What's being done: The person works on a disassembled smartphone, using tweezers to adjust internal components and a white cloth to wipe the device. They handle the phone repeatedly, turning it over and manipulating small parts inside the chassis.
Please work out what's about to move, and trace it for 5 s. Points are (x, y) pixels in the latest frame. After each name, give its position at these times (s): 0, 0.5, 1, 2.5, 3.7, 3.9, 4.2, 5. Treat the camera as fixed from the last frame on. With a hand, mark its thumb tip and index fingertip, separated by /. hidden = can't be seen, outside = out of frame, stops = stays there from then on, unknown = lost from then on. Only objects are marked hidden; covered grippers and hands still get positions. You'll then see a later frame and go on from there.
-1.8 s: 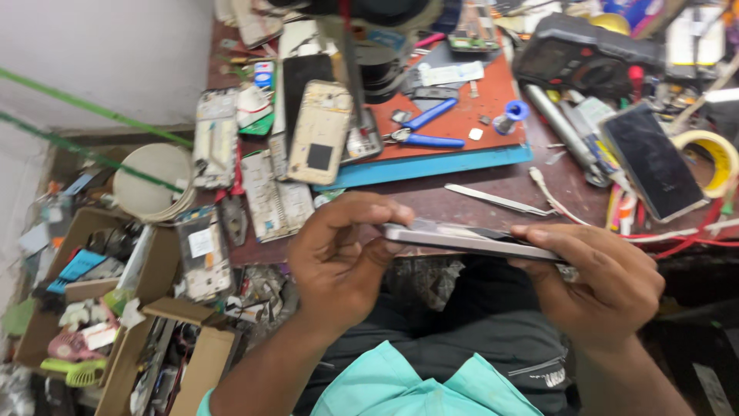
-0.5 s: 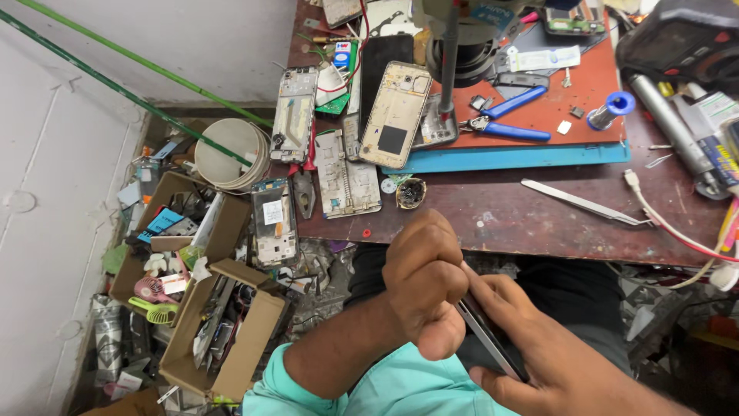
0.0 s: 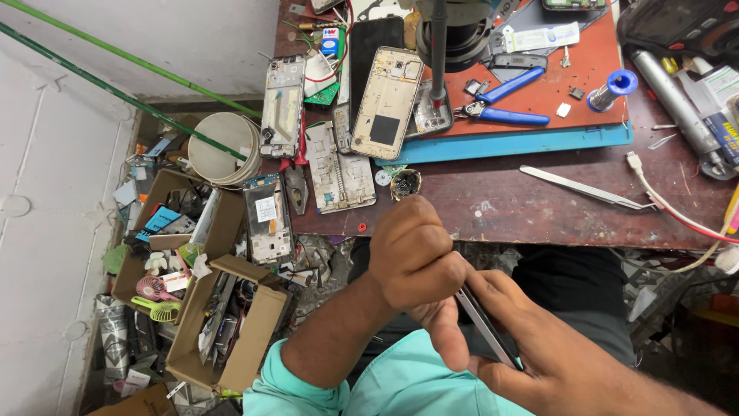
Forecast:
disassembled silver-edged smartphone: (479, 320) (476, 313) (477, 304) (511, 263) (516, 190) (514, 187) (511, 187) (513, 179)
left hand: (464, 381)/(445, 267) (457, 362)/(443, 267) (468, 324)/(444, 262) (493, 256)/(501, 234) (493, 200)/(479, 184) (493, 198)/(478, 184) (490, 194)/(476, 181) (491, 192)/(475, 176)
right hand: (480, 370)/(459, 263) (481, 366)/(457, 262) (493, 354)/(451, 259) (522, 298)/(491, 257) (550, 156)/(567, 160) (547, 158)/(569, 154) (558, 149)/(568, 157) (529, 151)/(572, 151)

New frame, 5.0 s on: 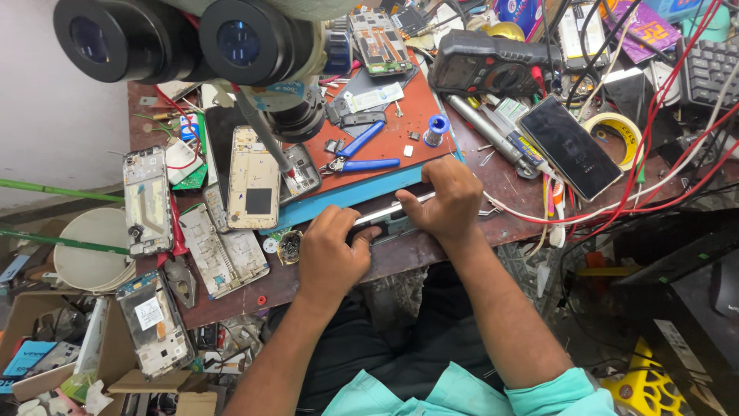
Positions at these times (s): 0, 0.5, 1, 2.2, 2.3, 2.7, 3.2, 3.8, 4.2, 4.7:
cream phone housing with black square: (254, 177) (254, 177) (254, 177) (254, 177) (254, 177) (254, 177) (254, 177) (254, 177) (258, 154) (208, 147)
black phone screen panel: (224, 136) (224, 136) (224, 136) (224, 136) (224, 136) (224, 136) (224, 136) (224, 136) (224, 136) (203, 125)
left hand: (377, 231)/(359, 220) (376, 228)/(358, 219) (375, 230)/(356, 221) (400, 223)/(392, 199) (411, 219)/(409, 194) (417, 215)/(415, 190) (430, 212)/(411, 200) (359, 195)/(349, 186) (294, 161)/(238, 133) (232, 168)/(203, 139)
right hand: (394, 189)/(429, 180) (431, 158)/(434, 186) (429, 158)/(433, 187) (428, 161)/(426, 180) (430, 160)/(427, 179) (436, 159)/(433, 178) (462, 152)/(449, 174) (433, 156)/(442, 186) (429, 161)/(434, 187) (427, 161)/(433, 190)

